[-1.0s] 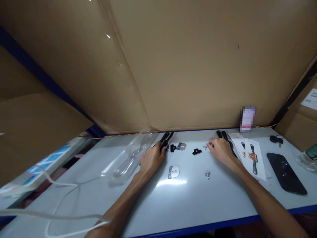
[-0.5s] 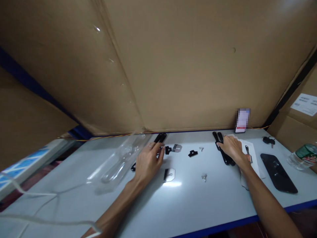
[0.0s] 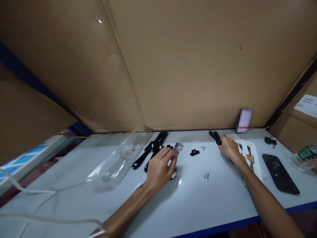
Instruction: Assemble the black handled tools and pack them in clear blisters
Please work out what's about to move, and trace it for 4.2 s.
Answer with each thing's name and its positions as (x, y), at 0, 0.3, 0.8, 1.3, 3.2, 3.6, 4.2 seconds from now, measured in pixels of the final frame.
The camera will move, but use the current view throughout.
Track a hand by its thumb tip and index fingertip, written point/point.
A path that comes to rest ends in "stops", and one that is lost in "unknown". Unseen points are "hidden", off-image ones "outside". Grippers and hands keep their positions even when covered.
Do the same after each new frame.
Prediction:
black two-handled spokeshave: (220, 143) (219, 141) (195, 167) (139, 137) (156, 152) (157, 153) (175, 148)
slotted steel blade: (173, 175) (173, 175) (173, 175) (173, 175) (173, 175) (173, 175) (196, 160)
left hand: (176, 154)/(179, 155) (177, 155)/(180, 156) (192, 173)/(194, 167) (153, 135)/(150, 144) (171, 144)/(167, 151) (174, 147)/(170, 151) (183, 154)/(180, 159)
right hand: (224, 145)/(222, 141) (217, 141)/(216, 142) (196, 170)/(196, 170) (182, 163)/(181, 149) unknown

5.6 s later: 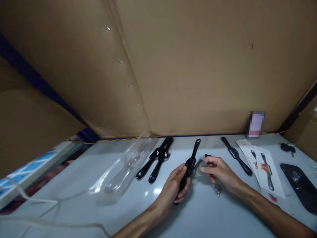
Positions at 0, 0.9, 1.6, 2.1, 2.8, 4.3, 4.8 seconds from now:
black two-handled spokeshave: (190, 165) (194, 170) (191, 167) (189, 166) (197, 173) (194, 171) (192, 170)
slotted steel blade: (201, 167) (194, 168) (202, 171) (201, 166) (199, 175) (193, 171) (190, 169)
left hand: (190, 165)/(188, 174) (198, 170)/(197, 176) (191, 164)/(189, 177) (188, 163)/(187, 175) (200, 173)/(199, 177) (198, 170)/(199, 179) (195, 169)/(195, 178)
right hand: (198, 168)/(205, 170) (198, 169)/(200, 172) (201, 170)/(208, 170) (201, 170)/(204, 169) (201, 182)/(200, 176) (197, 172)/(202, 175) (206, 156)/(208, 164)

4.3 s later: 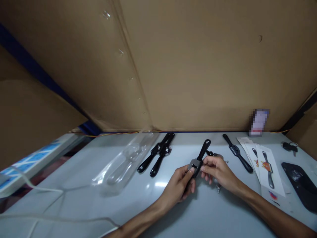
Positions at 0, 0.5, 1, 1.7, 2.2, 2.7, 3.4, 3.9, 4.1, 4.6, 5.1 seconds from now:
black two-handled spokeshave: (196, 167) (193, 166) (194, 166) (195, 167) (194, 167) (201, 183) (202, 178) (202, 177) (201, 177) stops
small black clamp cap: hidden (216, 166) (216, 166) (216, 166) (216, 166) (202, 179) (202, 176) (201, 175) (201, 176) stops
silver thumb screw: (227, 161) (227, 161) (227, 161) (227, 161) hidden hidden hidden (226, 162) (227, 163) (204, 170) (198, 174)
left hand: (200, 166)/(200, 175) (196, 165)/(196, 174) (197, 166)/(195, 175) (197, 167)/(194, 178) (197, 166)/(195, 176) (201, 175)/(199, 188) (204, 177)/(198, 185) (204, 177)/(198, 187) (204, 177)/(198, 187) (204, 177)/(198, 186) (206, 180)/(203, 183)
right hand: (199, 168)/(203, 171) (208, 153)/(209, 161) (229, 160)/(227, 158) (221, 161)/(222, 158) (220, 164)/(219, 165) (203, 173)/(200, 175) (215, 151)/(214, 155) (230, 162)/(226, 165) (233, 160)/(228, 163) (204, 167)/(205, 170) (199, 172)/(199, 174)

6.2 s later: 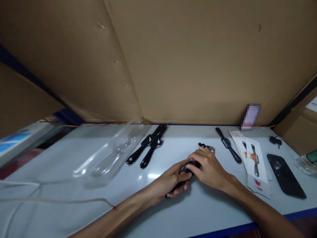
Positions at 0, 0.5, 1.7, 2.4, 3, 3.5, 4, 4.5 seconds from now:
black two-handled spokeshave: (188, 169) (189, 169) (189, 169) (189, 170) (190, 170) (190, 160) (189, 158) (188, 159)
small black clamp cap: (187, 168) (189, 167) (189, 167) (188, 169) (190, 169) (189, 159) (188, 157) hidden
silver thumb screw: (188, 165) (190, 164) (189, 164) (188, 166) (189, 166) (187, 157) (188, 158) hidden
left hand: (195, 174)/(195, 165) (194, 174)/(195, 167) (193, 170)/(194, 167) (191, 171)/(194, 169) (190, 171)/(195, 167) (191, 162)/(192, 155) (191, 161)/(192, 153) (188, 163)/(190, 153)
right hand: (189, 162)/(189, 164) (192, 165)/(189, 166) (190, 160)/(193, 169) (188, 162)/(193, 171) (190, 158)/(196, 169) (202, 144)/(205, 156) (190, 159)/(191, 156) (187, 158)/(187, 161)

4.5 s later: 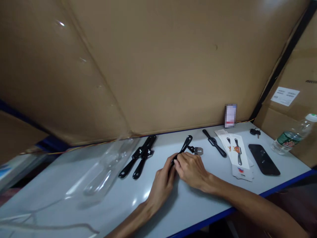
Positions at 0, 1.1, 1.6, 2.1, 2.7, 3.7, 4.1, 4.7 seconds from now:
black two-handled spokeshave: (177, 161) (159, 152) stops
black two-handled spokeshave: (212, 141) (212, 141) (213, 141) (206, 138) (181, 161) (173, 159) (173, 159) (176, 161)
slotted steel blade: (199, 151) (199, 151) (199, 151) (199, 151) (199, 151) (200, 157) (181, 160) (175, 160)
left hand: (177, 164)/(179, 156) (161, 155)/(159, 148) (159, 154)/(155, 147) (166, 155)/(167, 145) (180, 162)/(176, 172) (174, 158)/(174, 166) (174, 158)/(172, 167) (179, 160)/(178, 168)
right hand: (176, 160)/(177, 163) (213, 137)/(212, 137) (212, 143)/(215, 141) (208, 139)/(206, 139) (191, 144)/(187, 145) (198, 157)/(198, 158) (180, 158)/(187, 160) (179, 158)/(182, 163)

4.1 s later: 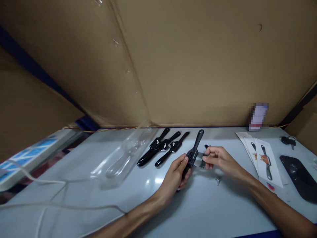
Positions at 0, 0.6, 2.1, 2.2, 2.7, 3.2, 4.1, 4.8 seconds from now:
black two-handled spokeshave: (191, 157) (195, 161) (197, 166) (198, 166) (195, 161) (196, 163) (201, 168) (198, 168)
slotted steel blade: (201, 161) (193, 160) (196, 165) hidden hidden hidden hidden hidden
small black clamp cap: (207, 147) (207, 147) (198, 163) (198, 164) (194, 159) (196, 161) (199, 167) (197, 168)
silver thumb screw: (218, 180) (218, 180) (218, 180) (218, 180) (218, 180) (213, 177) (198, 165) (197, 163)
left hand: (193, 156)/(189, 166) (198, 160)/(196, 169) (197, 162)/(195, 172) (197, 162)/(195, 173) (196, 161)/(191, 168) (198, 163)/(194, 170) (202, 169)/(201, 169) (200, 163)/(199, 170)
right hand: (200, 158)/(206, 161) (198, 157)/(201, 164) (201, 159)/(202, 161) (200, 160)/(201, 162) (214, 162)/(215, 163) (214, 175)/(215, 180) (198, 161)/(200, 166) (197, 160)/(199, 166)

